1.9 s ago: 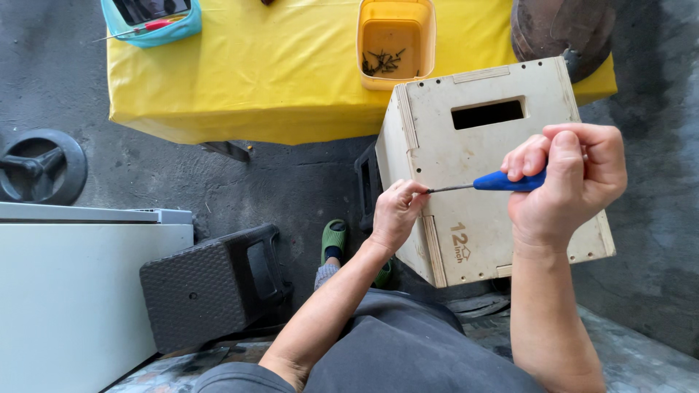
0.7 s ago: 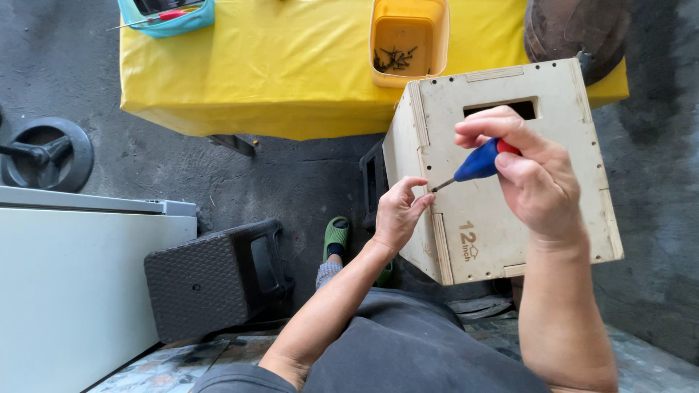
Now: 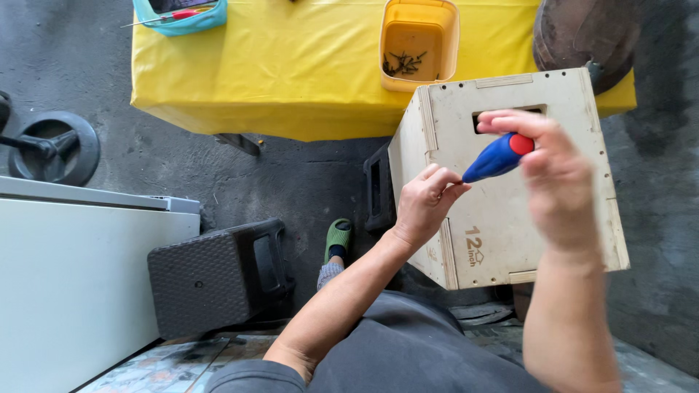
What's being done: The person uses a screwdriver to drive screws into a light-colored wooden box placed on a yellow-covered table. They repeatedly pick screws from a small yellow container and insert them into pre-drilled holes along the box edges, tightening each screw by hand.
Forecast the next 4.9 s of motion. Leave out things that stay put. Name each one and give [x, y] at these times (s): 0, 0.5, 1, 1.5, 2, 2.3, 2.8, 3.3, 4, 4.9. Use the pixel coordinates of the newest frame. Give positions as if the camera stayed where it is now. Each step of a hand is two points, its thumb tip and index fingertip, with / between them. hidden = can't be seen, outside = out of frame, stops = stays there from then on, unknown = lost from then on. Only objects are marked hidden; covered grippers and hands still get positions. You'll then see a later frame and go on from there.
blue screwdriver with red cap: [487, 163] [484, 174] [480, 161] [487, 168] [484, 164] [489, 169] [481, 155] [481, 177] [513, 172] [515, 161]
left hand: [469, 186]/[459, 182] [468, 188]/[466, 177] [477, 179]/[460, 173] [480, 187]/[468, 170] [483, 181]/[470, 166] [487, 184]/[477, 164] [489, 176]/[466, 159] [497, 183]/[483, 167] [486, 187]/[481, 171] [483, 188]/[475, 178]
right hand: [537, 159]/[505, 132] [513, 113]/[495, 121] [519, 127]/[501, 117] [490, 189]/[502, 146] [478, 189]/[484, 130] [521, 177]/[490, 147] [476, 149]/[488, 125] [532, 158]/[480, 130] [527, 170]/[477, 146] [512, 164]/[473, 158]

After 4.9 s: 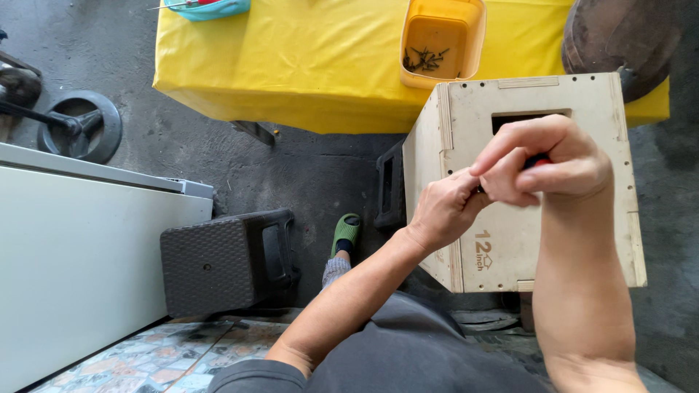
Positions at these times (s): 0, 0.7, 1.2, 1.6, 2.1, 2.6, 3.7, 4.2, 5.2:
blue screwdriver with red cap: [529, 165] [527, 176] [478, 194] [490, 191] [476, 189] [499, 185] [501, 183] [491, 179] [503, 185]
left hand: [494, 192]/[487, 181] [505, 194]/[497, 184] [495, 207]/[479, 174] [485, 205]/[472, 180] [483, 199]/[474, 180] [454, 209]/[427, 189] [453, 199]/[438, 186] [454, 205]/[437, 187] [459, 210]/[436, 187]
right hand: [525, 169]/[485, 160] [545, 181]/[498, 151] [505, 154]/[494, 161] [552, 155]/[527, 156] [494, 170]/[464, 157] [563, 130]/[551, 132] [513, 163]/[481, 161] [537, 114]/[513, 123] [559, 137]/[535, 144]

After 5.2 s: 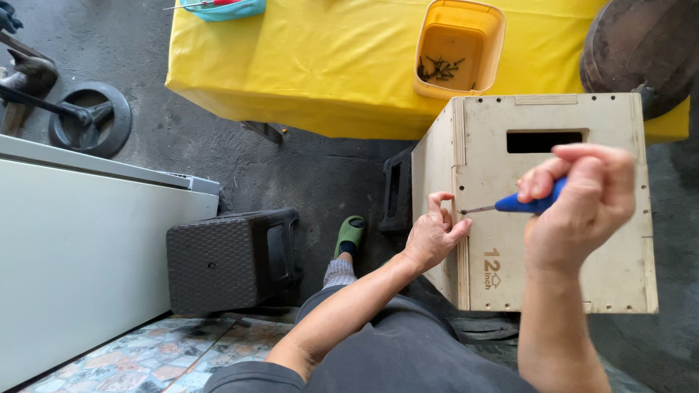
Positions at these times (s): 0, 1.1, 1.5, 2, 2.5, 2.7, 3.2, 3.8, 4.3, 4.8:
blue screwdriver with red cap: [518, 202] [508, 201] [526, 194] [499, 200] [516, 202] [535, 190] [504, 199] [509, 197] [507, 191] [489, 202]
right hand: [578, 155]/[553, 162] [555, 189]/[523, 173] [548, 208]/[511, 204] [531, 157]/[510, 163] [534, 189]/[511, 185] [529, 196]/[510, 199] [525, 157]/[514, 159] [560, 140]/[534, 151] [519, 189]/[486, 177] [511, 150]/[504, 153]

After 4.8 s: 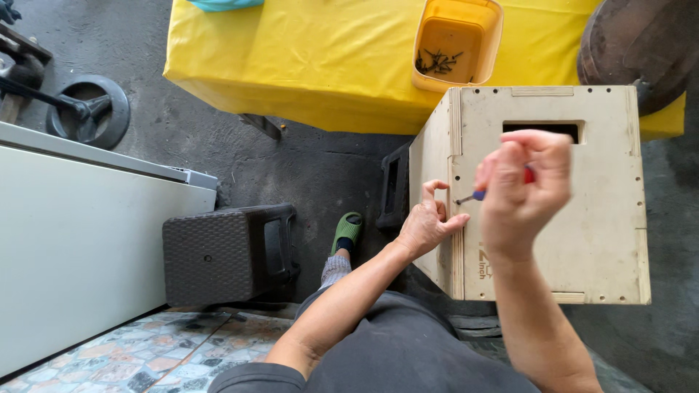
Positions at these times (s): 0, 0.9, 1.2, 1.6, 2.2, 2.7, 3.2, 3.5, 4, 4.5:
blue screwdriver with red cap: [483, 193] [493, 196] [514, 194] [514, 189] [503, 188] [508, 179] [519, 178] [496, 189] [520, 193] [494, 190]
right hand: [505, 141]/[498, 144] [524, 147]/[505, 155] [586, 148]/[556, 159] [538, 178]/[513, 168] [539, 147]/[509, 154] [557, 120]/[529, 126] [525, 185]/[497, 168] [519, 146]/[507, 150] [540, 202]/[496, 169] [516, 164]/[502, 159]

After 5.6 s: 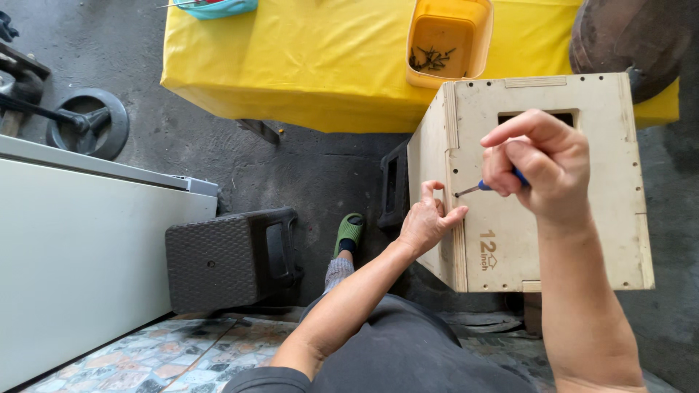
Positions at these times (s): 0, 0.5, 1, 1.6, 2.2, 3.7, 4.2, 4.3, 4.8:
blue screwdriver with red cap: [491, 182] [500, 180] [490, 181] [499, 175] [487, 179] [621, 186] outside outside outside
small black screw: [457, 194] [455, 193] [456, 194] [456, 194] [452, 193] [431, 181] stops
left hand: [467, 209]/[437, 187] [466, 208]/[436, 188] [465, 210]/[435, 188] [464, 208]/[434, 188] [459, 206]/[431, 188] [423, 177]/[424, 168] [560, 149]/[562, 143] [571, 144]/[573, 139] [584, 150]/[592, 145]
right hand: [514, 142]/[496, 149] [517, 142]/[498, 132] [507, 149]/[495, 152] [504, 144]/[493, 133] [493, 135]/[497, 129] outside/[692, 174] outside outside outside

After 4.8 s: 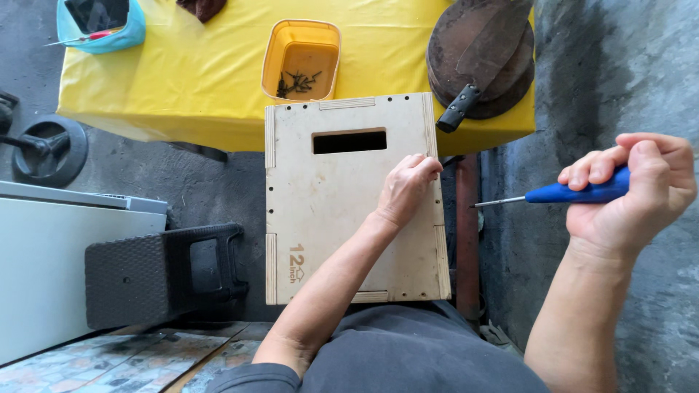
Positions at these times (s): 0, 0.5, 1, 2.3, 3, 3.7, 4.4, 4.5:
blue screwdriver with red cap: [560, 193] [559, 185] [528, 153] [519, 144] [502, 136] [487, 141] stops
small black screw: hidden hidden [455, 171] [450, 169] [452, 175] [443, 177] stops
left hand: [433, 176]/[436, 171] [451, 180]/[459, 165] [449, 178]/[447, 174] [445, 173]/[444, 169] [425, 167]/[425, 157] [418, 169]/[417, 161] stops
right hand: [640, 152]/[622, 160] [629, 137]/[615, 146] [581, 100]/[566, 114] [581, 83]/[564, 97] [537, 102]/[513, 91] [492, 90]/[498, 88] [502, 102]/[531, 92] [499, 100]/[519, 83]

